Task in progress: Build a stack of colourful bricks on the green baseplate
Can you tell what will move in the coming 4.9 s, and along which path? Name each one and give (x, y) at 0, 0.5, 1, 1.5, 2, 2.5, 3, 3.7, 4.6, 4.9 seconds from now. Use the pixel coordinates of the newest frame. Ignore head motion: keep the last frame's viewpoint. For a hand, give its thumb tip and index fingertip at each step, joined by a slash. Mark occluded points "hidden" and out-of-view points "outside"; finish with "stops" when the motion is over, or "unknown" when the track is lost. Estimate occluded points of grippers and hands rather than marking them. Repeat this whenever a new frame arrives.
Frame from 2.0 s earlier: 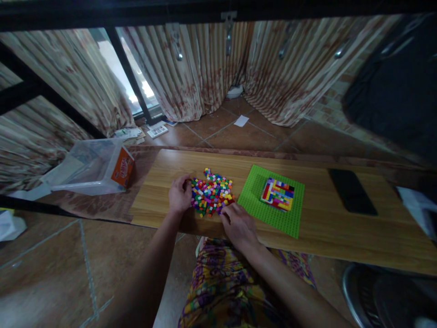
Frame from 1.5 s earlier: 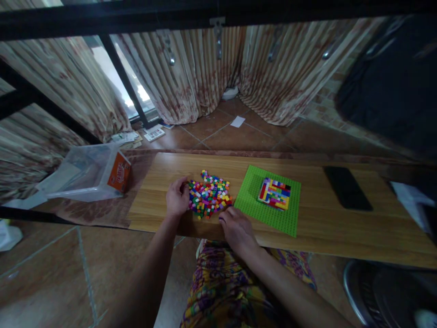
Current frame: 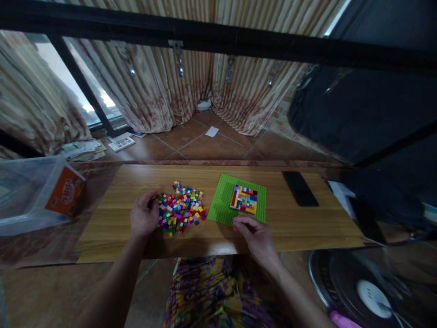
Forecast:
small purple brick: (234, 224) (240, 195) hidden hidden hidden hidden hidden hidden hidden hidden
small purple brick: hidden hidden hidden hidden hidden hidden hidden (197, 223) (242, 210) (241, 204)
right hand: (237, 222)/(234, 222) (244, 204)/(238, 195) (246, 201)/(236, 196) (243, 202)/(234, 196) (244, 203)/(243, 194) (241, 197)/(244, 191) (247, 198)/(246, 193) (197, 225)/(194, 226) (246, 214)/(241, 213) (242, 208)/(239, 207)

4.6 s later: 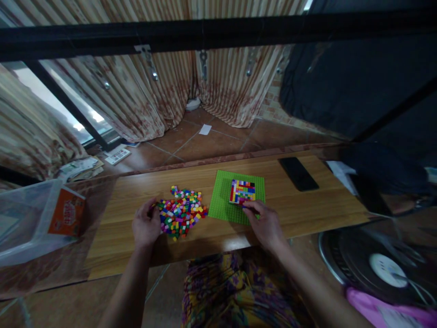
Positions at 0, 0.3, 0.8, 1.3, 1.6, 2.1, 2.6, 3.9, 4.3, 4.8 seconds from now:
right hand: (246, 209)/(241, 208) (242, 203)/(238, 202) (238, 202)/(236, 199) (247, 199)/(245, 195) (241, 196)/(246, 185) (240, 198)/(244, 185) (229, 203)/(232, 188) (162, 208)/(163, 209) (164, 203)/(164, 205) (161, 209)/(164, 212)

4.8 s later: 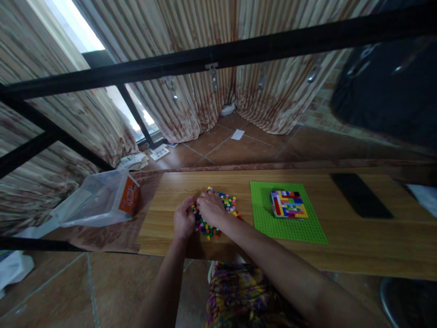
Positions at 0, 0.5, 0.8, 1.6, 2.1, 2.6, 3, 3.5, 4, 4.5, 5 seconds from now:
small green brick: hidden (210, 201) (220, 204) (246, 228) (241, 224) (227, 210) hidden hidden hidden (283, 214) (290, 209)
right hand: (198, 206)/(199, 208) (210, 196)/(208, 201) (221, 208)/(220, 209) (246, 226)/(241, 227) (241, 222)/(237, 224) (226, 210)/(226, 211) (242, 205)/(242, 214) (228, 212)/(222, 212) (223, 213)/(219, 214) (286, 217)/(279, 214) (294, 213)/(287, 214)

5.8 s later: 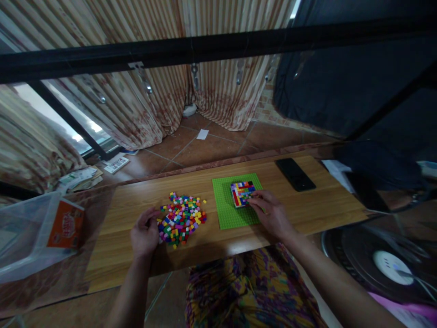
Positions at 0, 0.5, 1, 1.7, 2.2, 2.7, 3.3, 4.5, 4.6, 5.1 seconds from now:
green baseplate with brick stack: (240, 200) (240, 200) (240, 200) (259, 202) (243, 208) (232, 208) (229, 209) stops
small yellow brick: (205, 201) (205, 201) (205, 201) (205, 201) (205, 201) (205, 201) hidden (222, 195) stops
right hand: (253, 204)/(246, 203) (260, 212)/(245, 202) (259, 196)/(251, 178) (254, 200)/(266, 184) (247, 216)/(247, 199) (239, 214)/(236, 197) (203, 203)/(203, 205) (222, 194)/(220, 195) stops

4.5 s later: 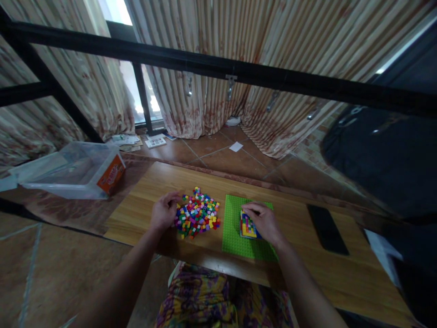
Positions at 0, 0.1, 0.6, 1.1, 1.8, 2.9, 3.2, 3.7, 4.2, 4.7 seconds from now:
right hand: (245, 209)/(241, 209) (244, 210)/(240, 209) (244, 209)/(241, 210) (257, 200)/(251, 199) (205, 217)/(206, 215) (259, 212)/(254, 211) (251, 210)/(248, 208) (247, 210)/(245, 210) (247, 210)/(244, 209) (253, 205)/(248, 203)

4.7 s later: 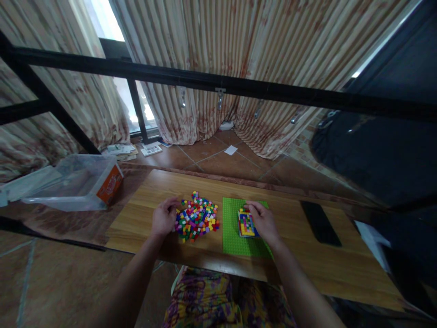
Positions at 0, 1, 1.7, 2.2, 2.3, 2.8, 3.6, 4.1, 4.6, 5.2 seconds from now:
small yellow brick: hidden (214, 223) (213, 222) (217, 223) (225, 220) (249, 210) stops
right hand: (249, 205)/(245, 204) (247, 209)/(243, 207) (215, 223)/(212, 222) (219, 225)/(217, 226) (228, 223)/(224, 223) (252, 210)/(246, 209) (248, 210)/(244, 211) (253, 210)/(249, 206) (221, 231)/(216, 234) (213, 230)/(211, 233)

